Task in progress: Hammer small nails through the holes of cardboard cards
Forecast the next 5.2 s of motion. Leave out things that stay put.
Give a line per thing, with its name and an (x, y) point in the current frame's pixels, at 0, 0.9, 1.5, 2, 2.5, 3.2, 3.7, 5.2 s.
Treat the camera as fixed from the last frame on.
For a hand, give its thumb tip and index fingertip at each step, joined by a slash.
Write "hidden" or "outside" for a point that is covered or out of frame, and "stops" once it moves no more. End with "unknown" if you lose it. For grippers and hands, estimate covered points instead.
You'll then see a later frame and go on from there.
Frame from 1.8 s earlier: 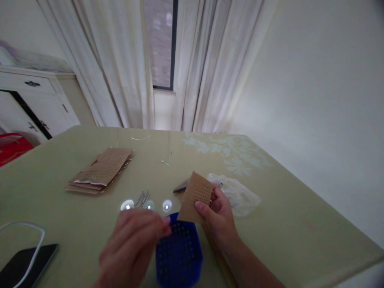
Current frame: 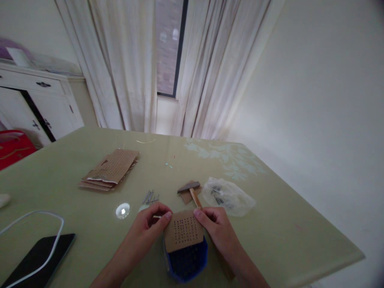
wooden-handled hammer: (206, 224) (206, 224) (206, 224) (206, 224) (206, 224) (206, 224) (206, 224) (214, 226)
left hand: (172, 211)/(172, 217) (173, 216)/(176, 216) (169, 210)/(159, 230) (153, 199)/(148, 209) (145, 194)/(144, 199) (172, 208)/(172, 212) (174, 212)/(176, 218) (174, 210)/(176, 217)

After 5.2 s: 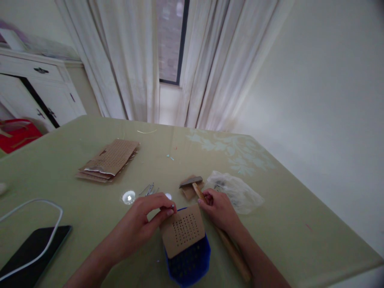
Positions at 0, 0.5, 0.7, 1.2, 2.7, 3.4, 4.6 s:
wooden-handled hammer: (217, 224) (225, 214) (226, 217) (221, 225) (216, 226) (211, 210) (214, 214)
small steel nail: (175, 212) (175, 213) (175, 213) (177, 215) hidden hidden (157, 182)
left hand: (173, 207)/(175, 214) (172, 209)/(176, 216) (173, 209)/(176, 216) (172, 211)/(178, 221) (175, 223)/(174, 219) (173, 221)/(174, 214) (155, 184)/(157, 182)
right hand: (201, 200)/(202, 201) (215, 213)/(209, 202) (216, 215)/(207, 202) (212, 222)/(202, 215) (206, 224)/(195, 211) (199, 193)/(192, 189) (201, 193)/(193, 191)

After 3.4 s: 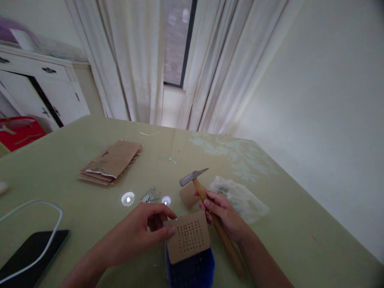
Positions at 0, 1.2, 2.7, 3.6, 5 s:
wooden-handled hammer: (215, 219) (217, 224) (217, 230) (216, 230) (227, 226)
small steel nail: hidden (159, 186) (180, 215) (180, 215) (183, 215)
left hand: (175, 229)/(175, 221) (157, 189)/(158, 187) (179, 210)/(181, 216) (177, 210)/(179, 215) (179, 213)/(184, 217)
right hand: (202, 200)/(194, 195) (204, 200)/(196, 197) (197, 220)/(192, 198) (196, 214)/(191, 199) (212, 203)/(211, 213)

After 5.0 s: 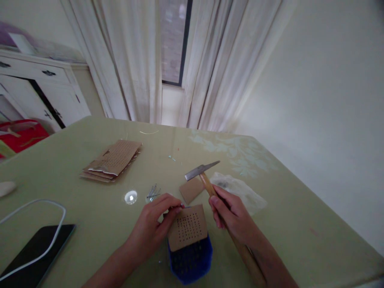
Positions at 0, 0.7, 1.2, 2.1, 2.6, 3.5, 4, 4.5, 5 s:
wooden-handled hammer: (224, 218) (236, 229) (230, 238) (226, 225) (216, 215) (215, 215) (215, 224) stops
small steel nail: (182, 208) (182, 208) (181, 209) (180, 211) hidden hidden hidden hidden (172, 211)
left hand: (178, 206)/(183, 210) (179, 206)/(184, 211) (179, 207)/(185, 212) (180, 206)/(181, 213) (165, 190)/(165, 190) (175, 210)/(176, 210) (178, 215)/(182, 219) (180, 211)/(181, 216) (159, 205)/(165, 207)
right hand: (209, 196)/(209, 206) (217, 229)/(209, 227) (213, 233)/(205, 230) (206, 197)/(208, 207) (201, 188)/(199, 193) (200, 191)/(193, 185) (194, 221)/(190, 192) (199, 217)/(193, 188) (197, 213)/(193, 187)

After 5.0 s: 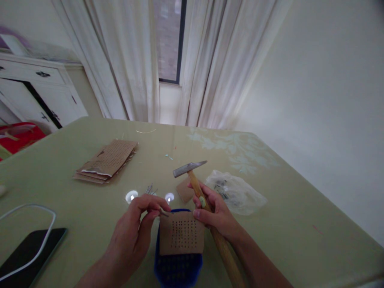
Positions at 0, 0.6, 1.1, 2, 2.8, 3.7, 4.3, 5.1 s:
small perforated cardboard card: (182, 233) (178, 227) (177, 228) (177, 228) (178, 228) (179, 216) (177, 212) (181, 208)
small steel nail: (164, 213) (164, 203) (168, 211) (167, 209) (167, 212) (166, 204) (162, 201) (153, 194)
left hand: (151, 206)/(157, 209) (163, 197)/(164, 199) (165, 200)/(167, 203) (163, 200)/(166, 202) (162, 202)/(165, 203) (162, 194)/(164, 195) (159, 190)/(160, 191) (150, 188)/(154, 186)
right hand: (192, 214)/(188, 186) (188, 212)/(188, 186) (186, 214)/(187, 187) (186, 215)/(186, 187) (188, 207)/(186, 186) (191, 195)/(194, 179) (188, 199)/(190, 185) (193, 195)/(193, 182)

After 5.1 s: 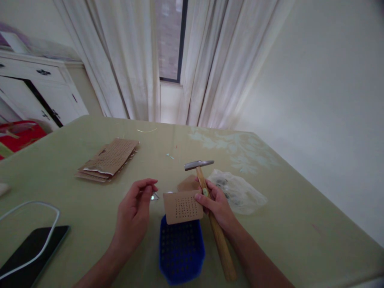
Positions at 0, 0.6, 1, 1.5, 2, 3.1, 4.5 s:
small perforated cardboard card: (183, 207) (181, 218) (180, 219) (181, 220) (184, 209) (192, 202) (199, 236)
wooden-handled hammer: (214, 218) (214, 219) (214, 219) (214, 218) (217, 217) (223, 216) (233, 252)
small steel nail: (155, 193) (161, 199) (165, 203) (162, 205) hidden hidden hidden
left hand: (153, 187)/(156, 184) (163, 190)/(163, 187) (168, 194)/(166, 198) (165, 190)/(163, 197) (171, 196)/(166, 208) (178, 210)/(180, 209) (158, 239)/(164, 217)
right hand: (194, 194)/(194, 181) (192, 202)/(190, 186) (190, 204)/(191, 187) (191, 204)/(191, 186) (199, 194)/(196, 180) (204, 197)/(200, 179) (213, 240)/(218, 217)

